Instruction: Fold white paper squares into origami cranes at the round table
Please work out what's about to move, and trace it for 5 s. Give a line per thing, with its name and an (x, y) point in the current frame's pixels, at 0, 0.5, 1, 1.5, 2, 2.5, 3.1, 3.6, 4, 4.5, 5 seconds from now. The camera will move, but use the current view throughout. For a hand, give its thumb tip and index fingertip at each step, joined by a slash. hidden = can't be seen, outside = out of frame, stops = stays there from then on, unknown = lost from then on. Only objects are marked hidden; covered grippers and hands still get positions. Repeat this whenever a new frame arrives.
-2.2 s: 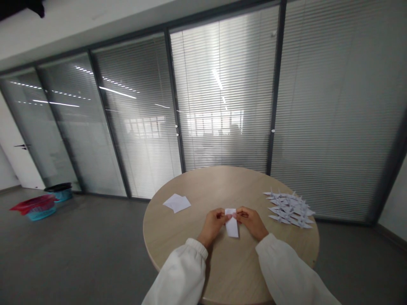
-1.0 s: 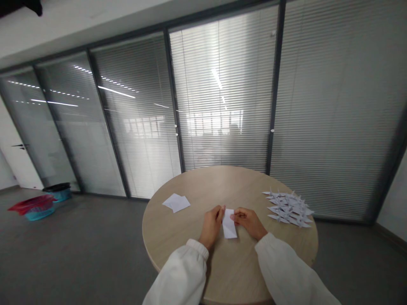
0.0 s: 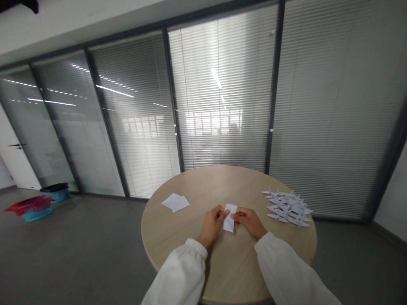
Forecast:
white paper square with printed text: (230, 218) (231, 215) (232, 213) (231, 211) (231, 211) (232, 209) (231, 209) (231, 214) (231, 217) (232, 221) (235, 221)

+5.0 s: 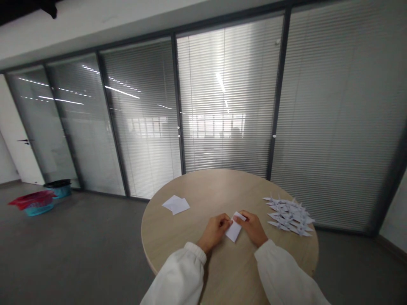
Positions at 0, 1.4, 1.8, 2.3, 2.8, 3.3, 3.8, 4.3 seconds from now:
left hand: (232, 221)/(232, 226) (228, 218)/(231, 211) (231, 222)/(235, 224) (231, 223)/(229, 224) (233, 222)/(230, 220) (233, 220)/(231, 223) (232, 222)/(231, 225) (231, 220)/(229, 221)
right hand: (236, 217)/(237, 222) (238, 215)/(234, 217) (235, 219)/(234, 220) (238, 213)/(233, 214) (235, 217)/(232, 217) (235, 218)/(232, 217) (234, 220)/(232, 220) (235, 219)/(234, 221)

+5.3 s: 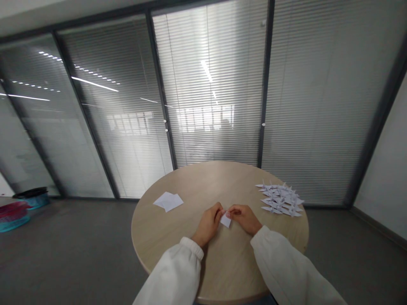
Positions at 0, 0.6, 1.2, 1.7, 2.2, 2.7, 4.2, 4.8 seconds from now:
left hand: (224, 211)/(224, 217) (224, 210)/(225, 217) (224, 211)/(224, 217) (225, 212)/(226, 218) (225, 211)/(226, 217) (219, 207)/(219, 209) (223, 208)/(229, 215) (228, 215)/(227, 224)
right hand: (227, 214)/(226, 215) (227, 214)/(226, 214) (227, 214)/(226, 215) (226, 215)/(225, 216) (227, 214)/(226, 216) (228, 212)/(227, 215) (232, 206)/(232, 210) (232, 206)/(232, 208)

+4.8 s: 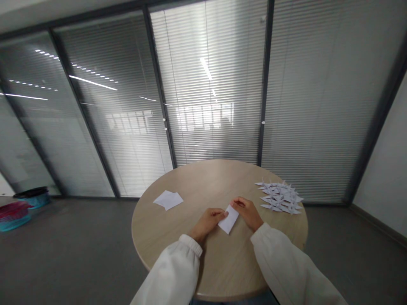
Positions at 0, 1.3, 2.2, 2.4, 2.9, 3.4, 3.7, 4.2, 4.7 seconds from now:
white paper square with printed text: (228, 219) (225, 216) (224, 215) (222, 213) (221, 207) (222, 207) (225, 208) (227, 217) (224, 216)
left hand: (227, 213)/(226, 221) (228, 212)/(229, 206) (225, 207)/(226, 218) (221, 204)/(223, 210) (215, 202)/(218, 203) (217, 202)/(221, 202) (221, 206)/(224, 205) (229, 219)/(231, 212) (223, 207)/(226, 209)
right hand: (232, 203)/(231, 205) (225, 216)/(228, 218) (225, 215)/(227, 218) (225, 214)/(228, 217) (230, 206)/(231, 209) (232, 204)/(232, 207) (235, 202)/(234, 204) (231, 206)/(230, 206) (230, 208)/(229, 204)

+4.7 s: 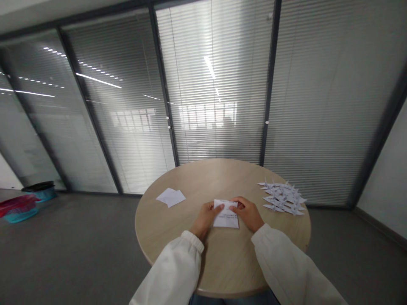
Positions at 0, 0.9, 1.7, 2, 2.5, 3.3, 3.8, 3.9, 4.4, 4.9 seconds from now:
white paper square with printed text: (226, 214) (229, 228) (231, 248) stops
left hand: (224, 205)/(228, 207) (221, 224)/(225, 215) (224, 253)/(229, 241) (225, 253)/(230, 242) (223, 255)/(231, 240) (224, 254)/(231, 241) (224, 253)/(231, 241) (224, 253)/(232, 242) (224, 251)/(232, 240) (218, 247)/(219, 225)
right hand: (232, 207)/(230, 203) (235, 220)/(231, 219) (240, 243)/(232, 244) (241, 248)/(231, 247) stops

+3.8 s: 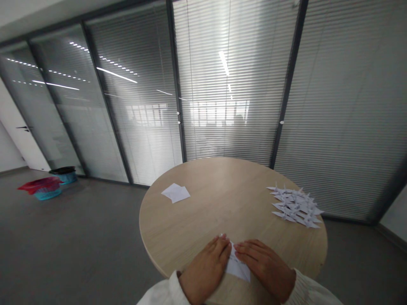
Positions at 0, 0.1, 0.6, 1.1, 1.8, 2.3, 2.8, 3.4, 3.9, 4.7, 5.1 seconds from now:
left hand: (225, 260)/(234, 248) (226, 260)/(235, 249) (225, 259)/(235, 248) (220, 253)/(222, 230) (222, 257)/(236, 246) (221, 259)/(237, 246) (225, 265)/(237, 247) (228, 272)/(239, 251) (228, 284)/(242, 259) (232, 286)/(244, 260) (231, 287)/(243, 260)
right hand: (244, 258)/(235, 257) (244, 258)/(235, 257) (243, 259)/(234, 256) (243, 259)/(235, 257) (244, 260)/(235, 257) (246, 259)/(236, 256) (248, 261)/(235, 257) (254, 266)/(239, 260) (270, 273)/(249, 265) (257, 268)/(239, 252) (249, 261)/(232, 247)

